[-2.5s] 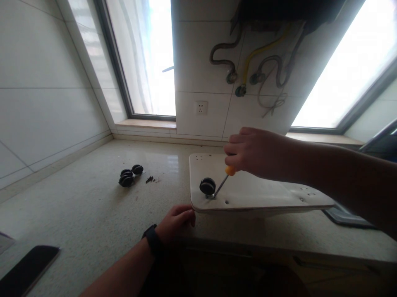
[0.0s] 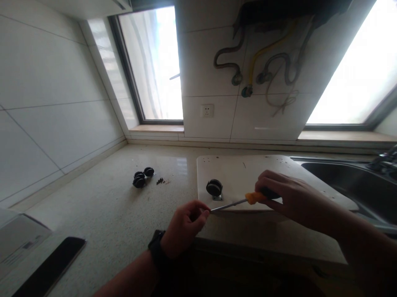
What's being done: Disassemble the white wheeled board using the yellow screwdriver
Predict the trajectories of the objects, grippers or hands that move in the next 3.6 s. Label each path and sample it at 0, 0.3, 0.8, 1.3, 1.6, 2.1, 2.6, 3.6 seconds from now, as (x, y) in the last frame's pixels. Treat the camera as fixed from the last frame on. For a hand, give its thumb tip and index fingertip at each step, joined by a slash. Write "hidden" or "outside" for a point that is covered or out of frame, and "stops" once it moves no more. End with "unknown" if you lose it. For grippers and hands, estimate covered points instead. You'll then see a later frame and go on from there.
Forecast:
yellow and black screwdriver: (249, 199) (248, 197) (251, 193) (252, 195) (256, 184) (256, 177) stops
black caster wheel: (215, 188) (215, 188) (215, 188) (215, 188) (215, 188) (215, 188) (215, 189) (136, 189)
small dark screw: (208, 211) (202, 205) (157, 182) (157, 180) hidden hidden hidden hidden
left hand: (210, 213)/(210, 214) (201, 204)/(201, 205) (158, 183)/(158, 184) (157, 184)/(157, 180) (151, 182)/(152, 178) (196, 192)/(198, 183) (216, 196)/(216, 177) (142, 190)/(134, 185)
right hand: (260, 196)/(260, 195) (257, 199)/(258, 194) (256, 200)/(258, 193) (257, 201)/(259, 193) (260, 193)/(263, 186) (262, 185)/(263, 184) stops

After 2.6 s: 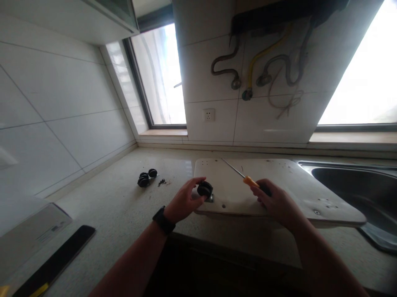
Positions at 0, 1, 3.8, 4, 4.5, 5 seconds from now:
black caster wheel: (205, 191) (139, 188) (136, 181) stops
left hand: (205, 197)/(205, 179) (144, 189)/(138, 184) (150, 180)/(158, 184) (177, 195)/(183, 202) (186, 205)/(187, 212) (189, 208)/(191, 210)

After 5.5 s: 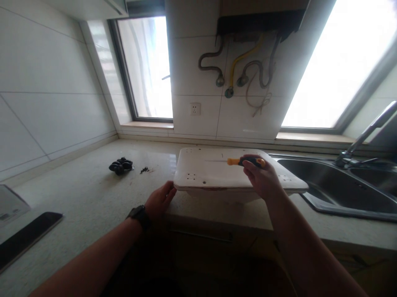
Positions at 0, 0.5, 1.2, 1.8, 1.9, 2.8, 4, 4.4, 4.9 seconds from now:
yellow and black screwdriver: (233, 162) (228, 163) (217, 157) (204, 152) (204, 153) (205, 152) (208, 152) (205, 153) (208, 151)
left hand: (175, 189)/(176, 190) (175, 189)/(176, 191) (175, 190)/(175, 193) (167, 178)/(171, 177) (172, 172)/(176, 170) (212, 170)/(207, 173) (215, 175)/(204, 172) (211, 175)/(211, 173) (214, 173)/(207, 172)
right hand: (243, 161)/(245, 157) (239, 138)/(242, 141) (215, 138)/(227, 134) (201, 142)/(206, 124) (204, 144)/(206, 125) (202, 138)/(205, 124) (201, 139)/(209, 133) (203, 141)/(206, 127) (201, 140)/(208, 131)

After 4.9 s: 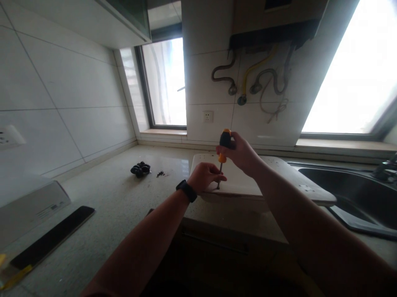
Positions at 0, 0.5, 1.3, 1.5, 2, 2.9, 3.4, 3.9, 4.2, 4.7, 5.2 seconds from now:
yellow and black screwdriver: (222, 158) (219, 157) (221, 158) (219, 156) (216, 157) (222, 157) (222, 157) (222, 156) (220, 157) (221, 155) (246, 155)
left hand: (228, 180)/(221, 178) (228, 180)/(221, 176) (229, 181)/(218, 178) (227, 181)/(221, 177) (224, 178)/(218, 177) (225, 180)/(225, 179) (226, 180)/(221, 178) (228, 180)/(221, 174) (227, 181)/(227, 176) (226, 179)/(221, 174) (218, 188)/(222, 186)
right hand: (215, 148)/(222, 139) (218, 146)/(219, 137) (214, 144)/(217, 132) (214, 144)/(217, 132) (218, 143)/(215, 133) (219, 145)/(222, 132) (215, 142)/(221, 131) (214, 145)/(220, 129) (217, 148)/(219, 128) (217, 139)/(219, 126) (256, 141)/(260, 134)

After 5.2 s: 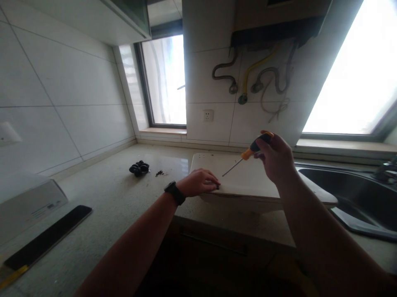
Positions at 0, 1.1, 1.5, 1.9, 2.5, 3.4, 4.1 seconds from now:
yellow and black screwdriver: (246, 155) (248, 170) (247, 170) (245, 170) (244, 171) stops
long dark screw: (218, 186) (171, 165) (153, 174) (151, 174) (149, 176) hidden hidden
left hand: (218, 188)/(222, 186) (169, 161)/(169, 163) (153, 170)/(152, 171) (151, 170)/(150, 171) (150, 172)/(149, 172) (151, 174)/(151, 174) (143, 169)/(146, 172)
right hand: (257, 141)/(261, 133) (260, 160)/(264, 159) (257, 160)/(262, 158) (256, 160)/(260, 158) (253, 163)/(259, 159) stops

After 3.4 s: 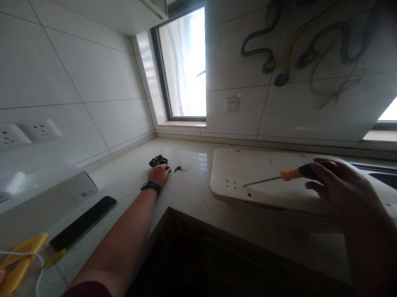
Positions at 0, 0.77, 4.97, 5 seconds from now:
pile of small dark screws: (179, 168) (179, 168) (167, 170) (167, 169)
left hand: (170, 169)/(170, 169) (162, 165)/(165, 167) (163, 173)/(162, 174) (163, 173)/(162, 174)

